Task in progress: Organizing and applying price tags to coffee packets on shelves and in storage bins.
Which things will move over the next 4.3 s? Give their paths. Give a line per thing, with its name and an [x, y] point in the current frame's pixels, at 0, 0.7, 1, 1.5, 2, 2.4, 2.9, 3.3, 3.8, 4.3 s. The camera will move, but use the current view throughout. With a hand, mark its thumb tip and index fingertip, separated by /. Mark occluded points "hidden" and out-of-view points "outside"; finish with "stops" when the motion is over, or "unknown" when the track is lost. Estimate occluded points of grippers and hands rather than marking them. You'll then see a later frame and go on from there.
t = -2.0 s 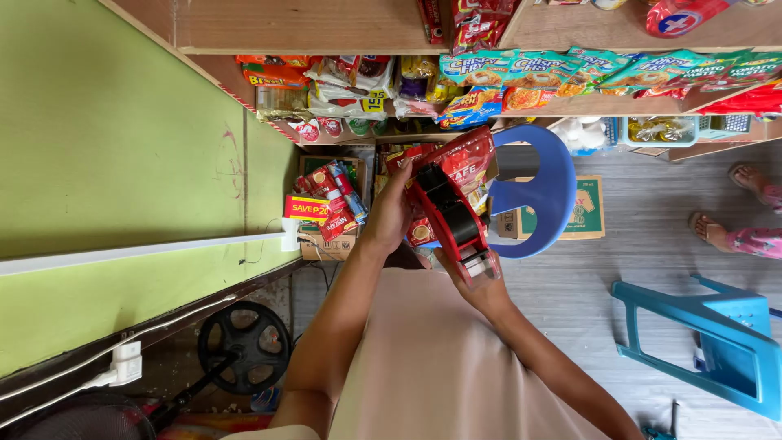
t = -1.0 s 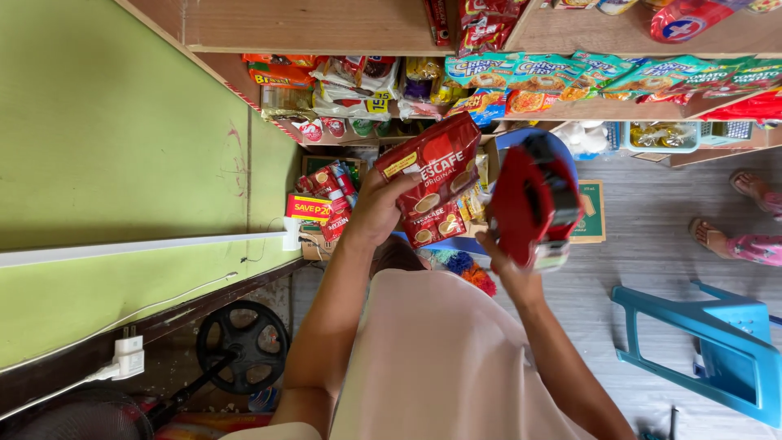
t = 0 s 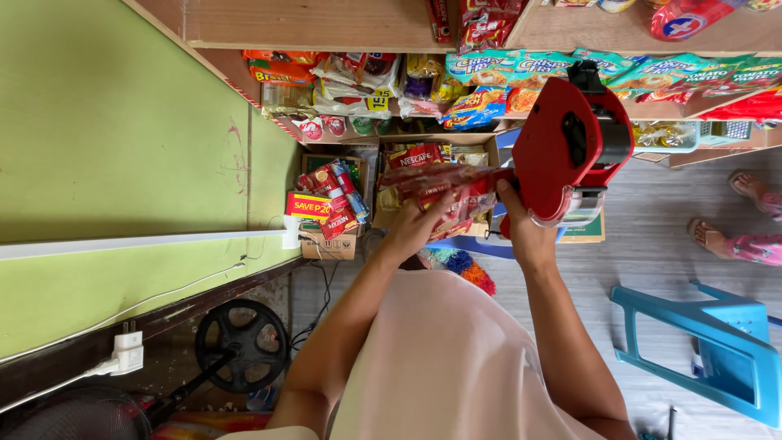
red price label gun: [571, 147] [459, 218] [457, 218] [458, 224] [550, 183] [553, 162] [482, 224] [461, 223] stops
strip of red Nescafe coffee sachets: [440, 193] [454, 165] [456, 164] [448, 163] [448, 180] [434, 181] [432, 169] [445, 161] stops
left hand: [447, 199]/[453, 196] [412, 162]/[439, 157] [409, 161]/[435, 154] [396, 154]/[425, 145] [410, 167]/[428, 154] [420, 208]/[439, 193] [412, 169]/[432, 161] [414, 165]/[436, 163] stops
right hand: [502, 186]/[511, 175] [442, 253]/[450, 243] [441, 252]/[448, 243] [444, 261]/[453, 246] [484, 218]/[494, 202] [490, 198]/[494, 193] [459, 254]/[469, 232] [447, 257]/[455, 246] stops

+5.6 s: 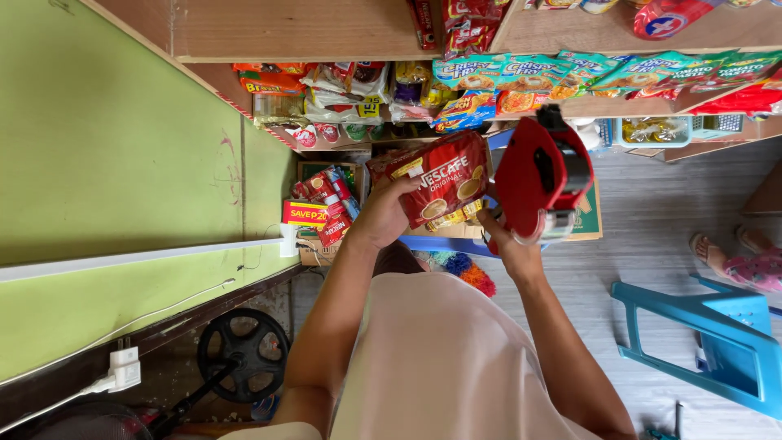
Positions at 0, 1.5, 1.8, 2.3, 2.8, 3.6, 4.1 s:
red price label gun: [541, 177] [454, 229] [458, 229] [455, 226] [498, 240] [561, 170] [546, 187]
strip of red Nescafe coffee sachets: [440, 178] [440, 162] [442, 161] [443, 161] [433, 173] [426, 194] [426, 182]
left hand: [414, 182]/[427, 156] [409, 167]/[440, 174] [408, 165]/[445, 171] [402, 160]/[437, 156] [395, 165]/[418, 149] [408, 205]/[437, 186] [400, 182]/[418, 173]
right hand: [481, 214]/[492, 208] [441, 264]/[445, 259] [442, 259]/[448, 255] [441, 262]/[447, 257] [462, 265]/[476, 240] [488, 205]/[498, 197] [498, 216]/[508, 203]

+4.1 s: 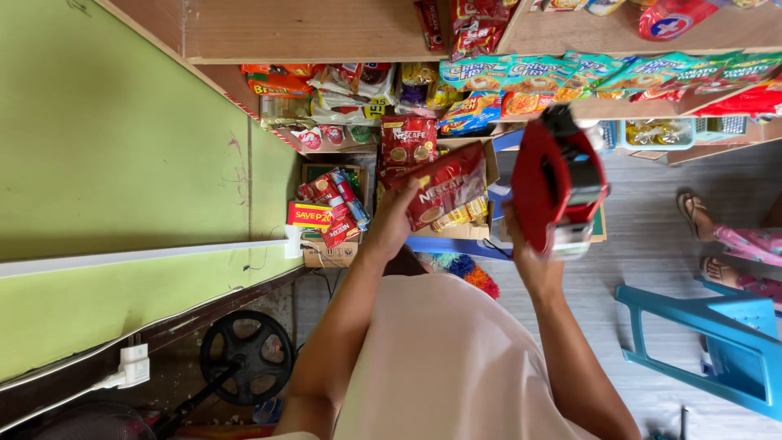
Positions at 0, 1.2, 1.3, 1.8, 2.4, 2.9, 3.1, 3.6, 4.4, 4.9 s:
red price label gun: [556, 183] [468, 225] [468, 225] [466, 223] [459, 218] [496, 231] [546, 190] [561, 163] [554, 186] [459, 222]
strip of red Nescafe coffee sachets: [436, 180] [444, 161] [444, 161] [444, 159] [451, 154] [434, 166] [441, 176] [442, 195] [440, 183] [449, 164]
left hand: [411, 179]/[428, 170] [422, 173]/[443, 178] [422, 173]/[443, 185] [419, 170]/[439, 186] [414, 166]/[434, 172] [424, 168]/[432, 156] [413, 174]/[423, 160] [418, 205]/[436, 197] [418, 184]/[429, 178] [402, 165]/[440, 164]
right hand: [508, 213]/[518, 200] [449, 258]/[456, 242] [449, 258]/[457, 242] [448, 255]/[455, 239] [444, 253]/[450, 245] [466, 263]/[471, 246] [486, 228]/[494, 211] [497, 204]/[504, 196] [503, 219]/[507, 215] [448, 264]/[456, 249]

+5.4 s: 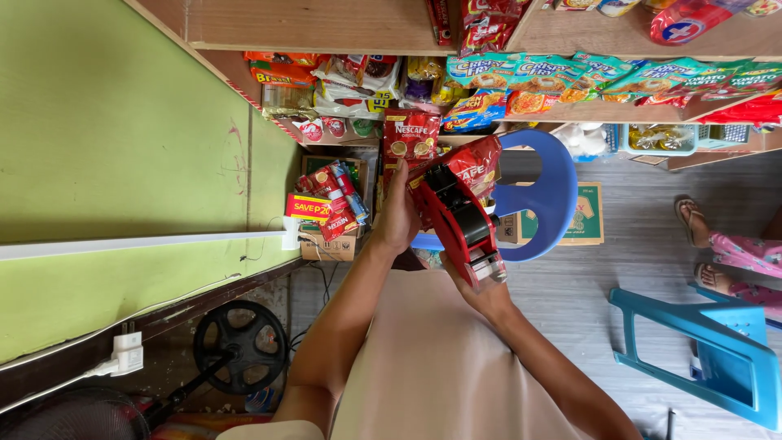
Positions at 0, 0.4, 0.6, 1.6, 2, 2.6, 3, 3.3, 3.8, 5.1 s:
red price label gun: [458, 222] [460, 224] [459, 225] [549, 183] [568, 173] [553, 185] [466, 224] [464, 228] [465, 228] [458, 232]
strip of red Nescafe coffee sachets: [450, 163] [452, 162] [451, 163] [444, 183] [446, 187] [445, 186] [454, 160] stops
left hand: [400, 164]/[436, 159] [402, 165]/[441, 164] [400, 164]/[442, 165] [411, 191]/[429, 161] [412, 180]/[441, 168] [427, 182]/[445, 180] [410, 163]/[439, 166] [409, 162]/[442, 159] [409, 164]/[448, 176] [387, 167]/[440, 168]
right hand: [444, 260]/[452, 245] [444, 255]/[451, 241] [442, 258]/[448, 247] [490, 222]/[495, 216] [497, 209]/[500, 204] [504, 218]/[510, 203] [452, 263]/[459, 249] [450, 266]/[453, 257] [449, 260]/[454, 248] [445, 265]/[451, 258]

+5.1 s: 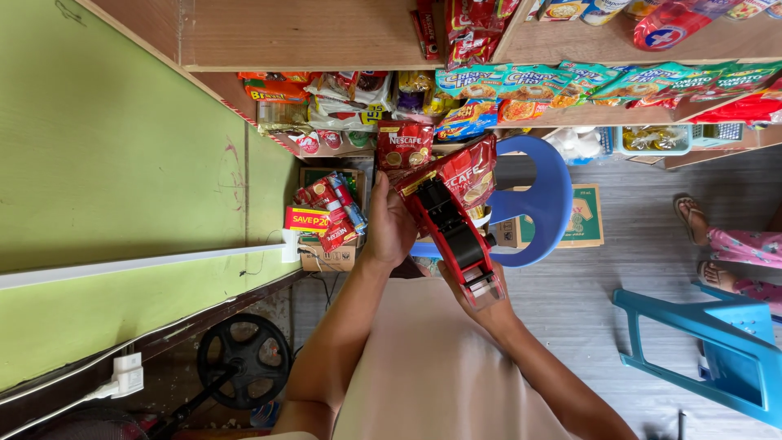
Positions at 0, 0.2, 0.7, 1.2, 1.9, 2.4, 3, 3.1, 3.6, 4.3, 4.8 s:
red price label gun: [453, 237] [454, 238] [456, 240] [536, 234] [473, 230] [470, 226] [468, 236] [470, 242] [569, 203] [562, 190] [536, 180]
strip of red Nescafe coffee sachets: [447, 171] [446, 172] [440, 171] [448, 182] [454, 161] [452, 158] [449, 165] [447, 167] [446, 183] [445, 192] [435, 188]
left hand: [380, 175]/[433, 174] [378, 174]/[427, 167] [364, 166]/[427, 155] [375, 168]/[421, 148] [389, 172]/[436, 154] [387, 167]/[446, 162] [372, 167]/[440, 157] [370, 166]/[436, 156] [416, 188]/[424, 164] [392, 188]/[420, 166] [395, 190]/[414, 166]
right hand: [441, 270]/[448, 264] [441, 270]/[447, 262] [445, 273]/[454, 270] [535, 301]/[512, 299] [449, 264]/[454, 253] [445, 263]/[453, 246] [451, 273]/[461, 253] [452, 277]/[463, 257] [502, 234]/[508, 214] [498, 224]/[506, 202] [485, 228]/[494, 212]

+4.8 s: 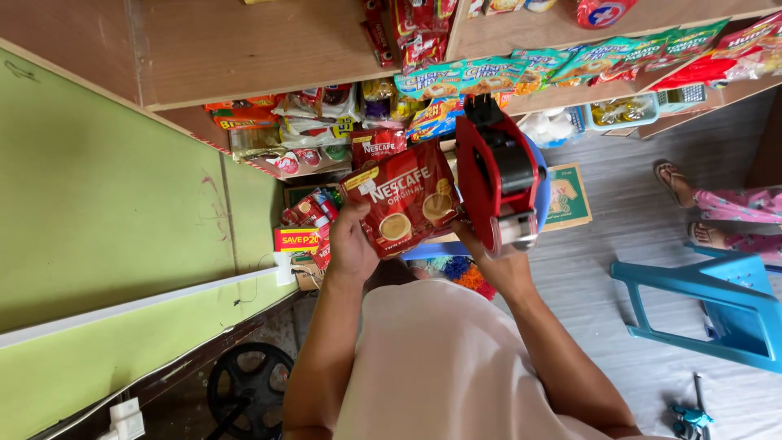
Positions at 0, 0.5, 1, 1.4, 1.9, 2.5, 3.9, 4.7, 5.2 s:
red price label gun: [497, 175] [500, 203] [523, 174] [534, 165] [496, 209] [437, 233] [436, 233] [483, 198] [450, 173]
strip of red Nescafe coffee sachets: [401, 197] [401, 200] [406, 195] [415, 203] [393, 182] [413, 172] [412, 173] [375, 188] [364, 209]
left hand: [361, 205]/[378, 179] [360, 217]/[376, 184] [381, 218]/[393, 183] [421, 228]/[428, 209] [396, 200]/[399, 178] [370, 176]/[410, 175] [354, 173]/[406, 171] [332, 211]/[349, 192] [328, 265]/[333, 244]
right hand: [456, 229]/[463, 211] [459, 227]/[465, 207] [460, 217]/[467, 210] [467, 206]/[472, 203] [464, 241]/[471, 233] [428, 268]/[435, 262] [428, 267]/[432, 254] [474, 229]/[485, 223] [444, 201]/[467, 193]

